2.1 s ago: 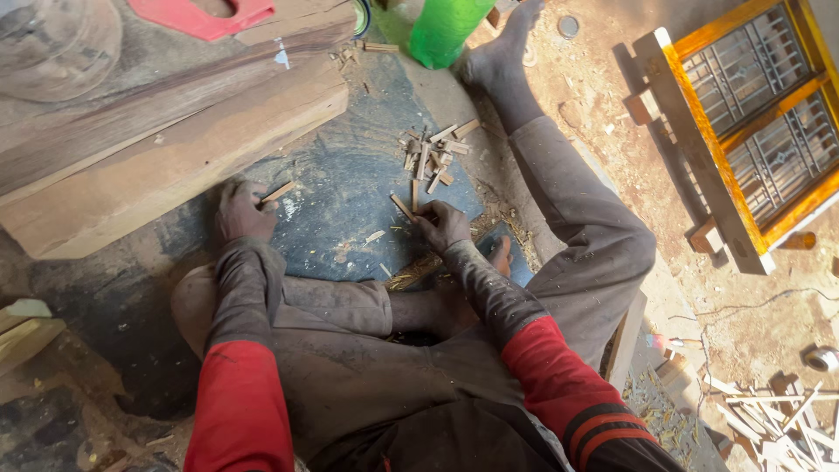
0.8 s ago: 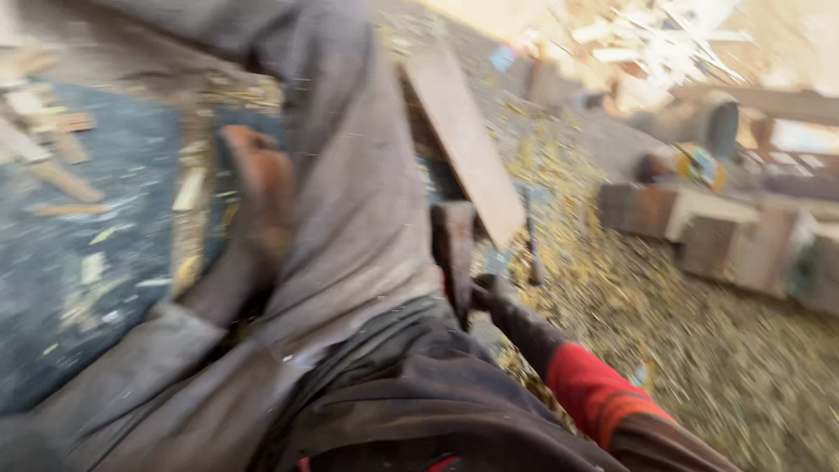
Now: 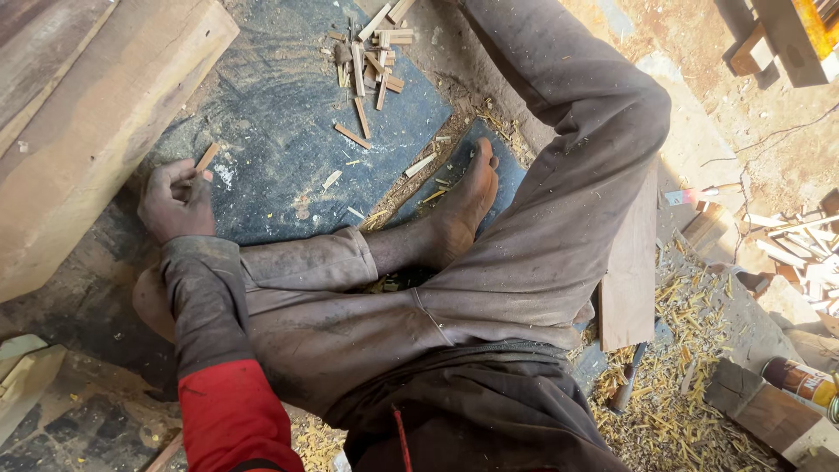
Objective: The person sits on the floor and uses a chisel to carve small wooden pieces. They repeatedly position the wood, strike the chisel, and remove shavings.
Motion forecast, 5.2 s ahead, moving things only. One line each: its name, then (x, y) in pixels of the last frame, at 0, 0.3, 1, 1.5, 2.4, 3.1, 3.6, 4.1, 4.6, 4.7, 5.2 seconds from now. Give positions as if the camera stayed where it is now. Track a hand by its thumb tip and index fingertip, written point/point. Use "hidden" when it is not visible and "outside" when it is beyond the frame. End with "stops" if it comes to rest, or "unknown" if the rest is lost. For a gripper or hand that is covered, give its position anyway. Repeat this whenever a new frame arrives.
wide orange chisel with wooden handle: hidden (610, 402) (560, 294) (553, 296) (355, 316) (272, 234) (305, 246) (296, 255) (251, 226) (251, 228) (259, 228)
small flat wooden strip: (207, 157) (215, 171) (222, 186) (215, 184) (184, 193) stops
small wooden peg: (351, 136) (351, 136) (218, 174) (212, 175) (205, 179) (164, 214) (164, 214) (158, 199) (152, 186) (154, 182) (159, 184)
left hand: (209, 177)/(193, 165) (278, 163)/(267, 154) (257, 187)/(208, 157) (237, 193)/(214, 184) (245, 186)/(177, 177) (250, 293)/(213, 292) (246, 194)/(203, 195) (224, 172)/(190, 182) (231, 177)/(197, 183) stops
right hand: (580, 376)/(573, 387) (597, 370)/(589, 382) (548, 273)/(559, 288) (544, 265)/(560, 284) (387, 304)/(404, 302) (361, 295)/(359, 281) (375, 254)/(360, 252) (355, 259)/(354, 228) (318, 240)/(310, 212) stops

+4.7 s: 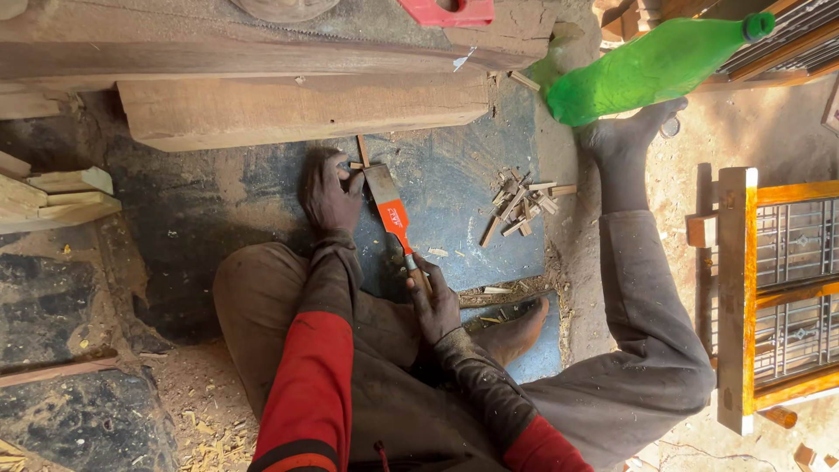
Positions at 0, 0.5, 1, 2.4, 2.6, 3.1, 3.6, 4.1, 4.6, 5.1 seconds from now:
wide orange chisel with wooden handle: (401, 236) (402, 240) (401, 236) (390, 205) (405, 215) (424, 226) (430, 224) (431, 218) (418, 224) (401, 232)
small wooden peg: (363, 151) (367, 155) (363, 153) (366, 133) (368, 147) (379, 154) (369, 151) (372, 147) (365, 150) (362, 147)
left hand: (362, 178)/(343, 159) (363, 174)/(345, 157) (364, 162)/(347, 150) (365, 173)/(350, 158) (370, 168)/(354, 161) (368, 178)/(367, 170) (358, 173)/(355, 171) (360, 174)/(361, 171) (367, 169)/(349, 162) (361, 176)/(337, 167)
right hand: (412, 279)/(418, 256) (411, 278)/(417, 254) (414, 269)/(419, 240) (390, 247)/(402, 225) (419, 254)/(412, 233) (428, 268)/(432, 247) (430, 265)/(438, 245) (431, 260)/(438, 240) (421, 266)/(428, 246) (412, 277)/(417, 255)

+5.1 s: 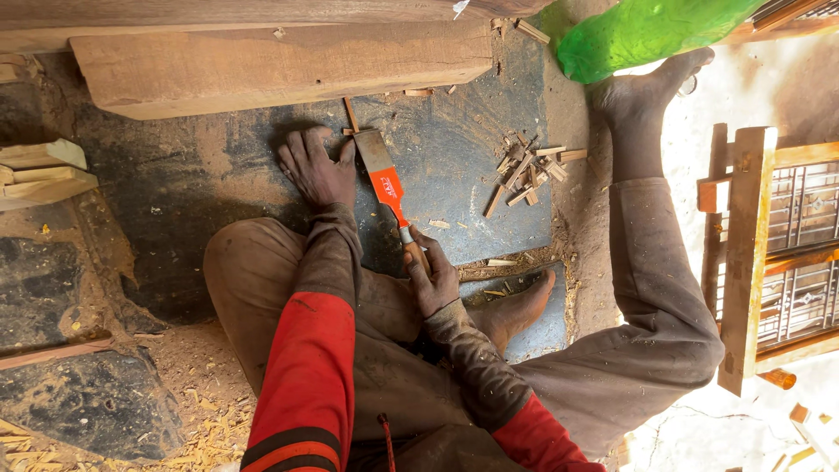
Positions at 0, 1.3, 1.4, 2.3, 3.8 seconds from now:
wide orange chisel with wooden handle: (396, 208) (391, 197) (390, 220) (386, 191) (426, 211)
small flat wooden strip: (350, 131) hidden hidden hidden (368, 137)
small wooden peg: (351, 115) (348, 99) (352, 127) (351, 125) (357, 119)
left hand: (352, 147)/(326, 138) (351, 148)/(324, 145) (354, 137)/(327, 133) (355, 148)/(329, 142) (358, 138)/(347, 145)
right hand: (408, 255)/(413, 232) (404, 265)/(407, 241) (409, 243)/(409, 216) (395, 229)/(400, 203) (434, 256)/(437, 234)

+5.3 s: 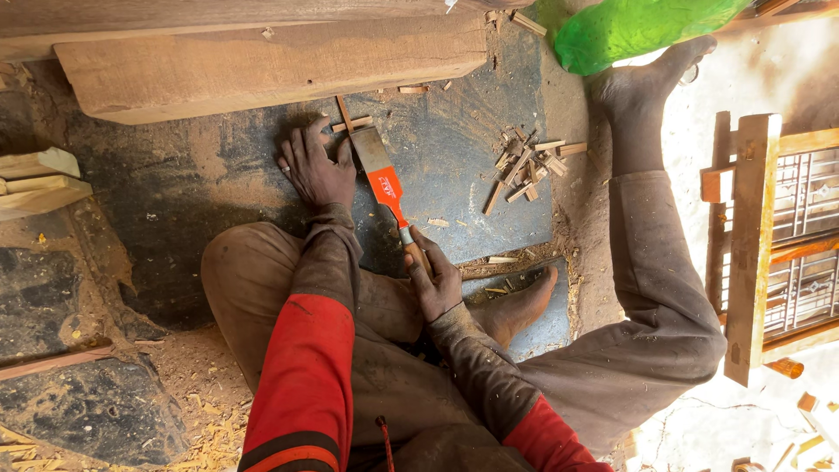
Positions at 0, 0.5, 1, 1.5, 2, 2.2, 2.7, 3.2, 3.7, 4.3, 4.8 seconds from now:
wide orange chisel with wooden handle: (395, 207) (392, 208) (387, 205) (395, 209) (392, 204) (389, 188) (385, 191) (395, 171) (433, 198) (418, 203) (402, 211)
left hand: (346, 141)/(325, 121) (346, 148)/(324, 122) (343, 145)/(325, 108) (350, 147)/(329, 110) (348, 139)/(312, 113) (347, 140)/(305, 120) (356, 142)/(318, 110) (354, 140)/(329, 127) (351, 143)/(346, 140) (360, 142)/(338, 124) (355, 145)/(333, 124)
right hand: (411, 257)/(416, 227) (408, 256)/(411, 229) (402, 257)/(408, 230) (409, 257)/(415, 229) (408, 240)/(410, 212) (405, 243)/(409, 216) (401, 228)/(403, 203) (410, 221)/(407, 197) (443, 244)/(445, 219) (429, 253)/(435, 226) (416, 260)/(421, 231)

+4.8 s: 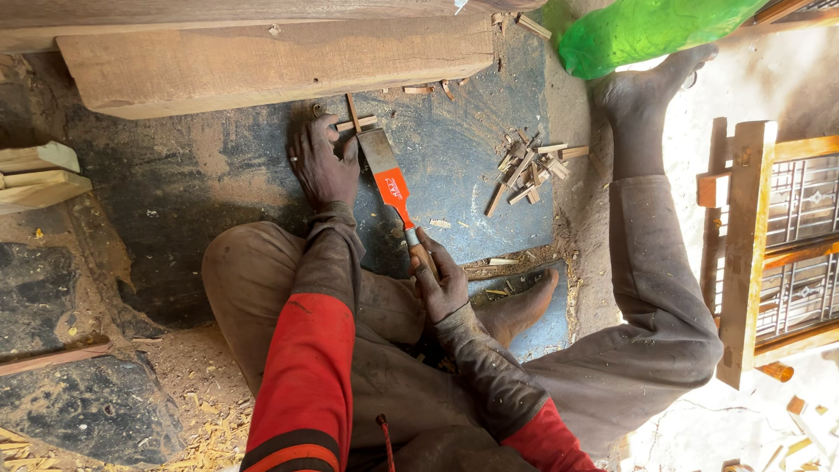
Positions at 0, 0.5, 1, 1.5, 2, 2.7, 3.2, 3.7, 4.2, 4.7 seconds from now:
wide orange chisel with wooden handle: (401, 208) (399, 208) (394, 197) (396, 196) (403, 200) (428, 191) (466, 240) (479, 241) (507, 245) (503, 239)
small wooden peg: (354, 113) (353, 114) (348, 102) (357, 113) (360, 115) (346, 109) (324, 106) (275, 66) (272, 68) (366, 139)
left hand: (355, 142)/(333, 120) (356, 142)/(330, 119) (353, 137)/(313, 121) (361, 132)/(340, 116) (362, 135)/(336, 116) (354, 129)/(340, 129) (305, 128)/(299, 118) (257, 85)/(248, 74) (255, 90)/(238, 68) (362, 152)/(354, 151)
right hand: (414, 257)/(420, 229) (412, 260)/(419, 229) (415, 259)/(416, 229) (411, 239)/(416, 211) (409, 224)/(414, 198) (447, 246)/(442, 218) (475, 291)/(475, 263) (488, 294)/(487, 267) (511, 299)/(509, 271) (508, 290)/(506, 263)

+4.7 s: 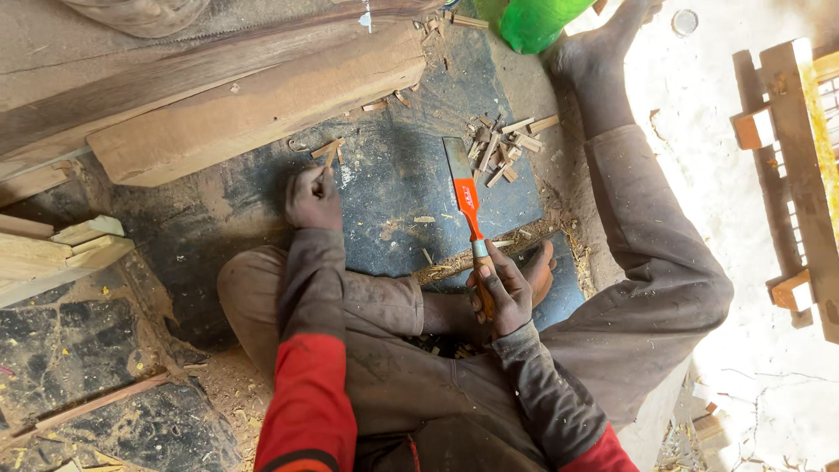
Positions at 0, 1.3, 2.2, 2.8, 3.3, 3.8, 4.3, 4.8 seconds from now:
wide orange chisel with wooden handle: (472, 218) (362, 197) (367, 193) (354, 185) (358, 170) (445, 229) (509, 225) (534, 210)
small wooden peg: (329, 159) (315, 131) (319, 129) (318, 137) (296, 125) (268, 110) (232, 91) (232, 91)
left hand: (329, 171)/(321, 171) (327, 159)/(320, 166) (331, 152)/(321, 160) (335, 156)/(326, 162) (329, 148)/(317, 156) (259, 156)/(251, 149) (249, 134)/(244, 135) (465, 196)/(445, 190)
right hand: (485, 267)/(485, 241) (380, 239)/(384, 214) (385, 226)/(391, 200) (372, 215)/(376, 191) (373, 210)/(375, 192) (465, 276)/(464, 251) (524, 279)/(523, 250) (540, 261)/(543, 236)

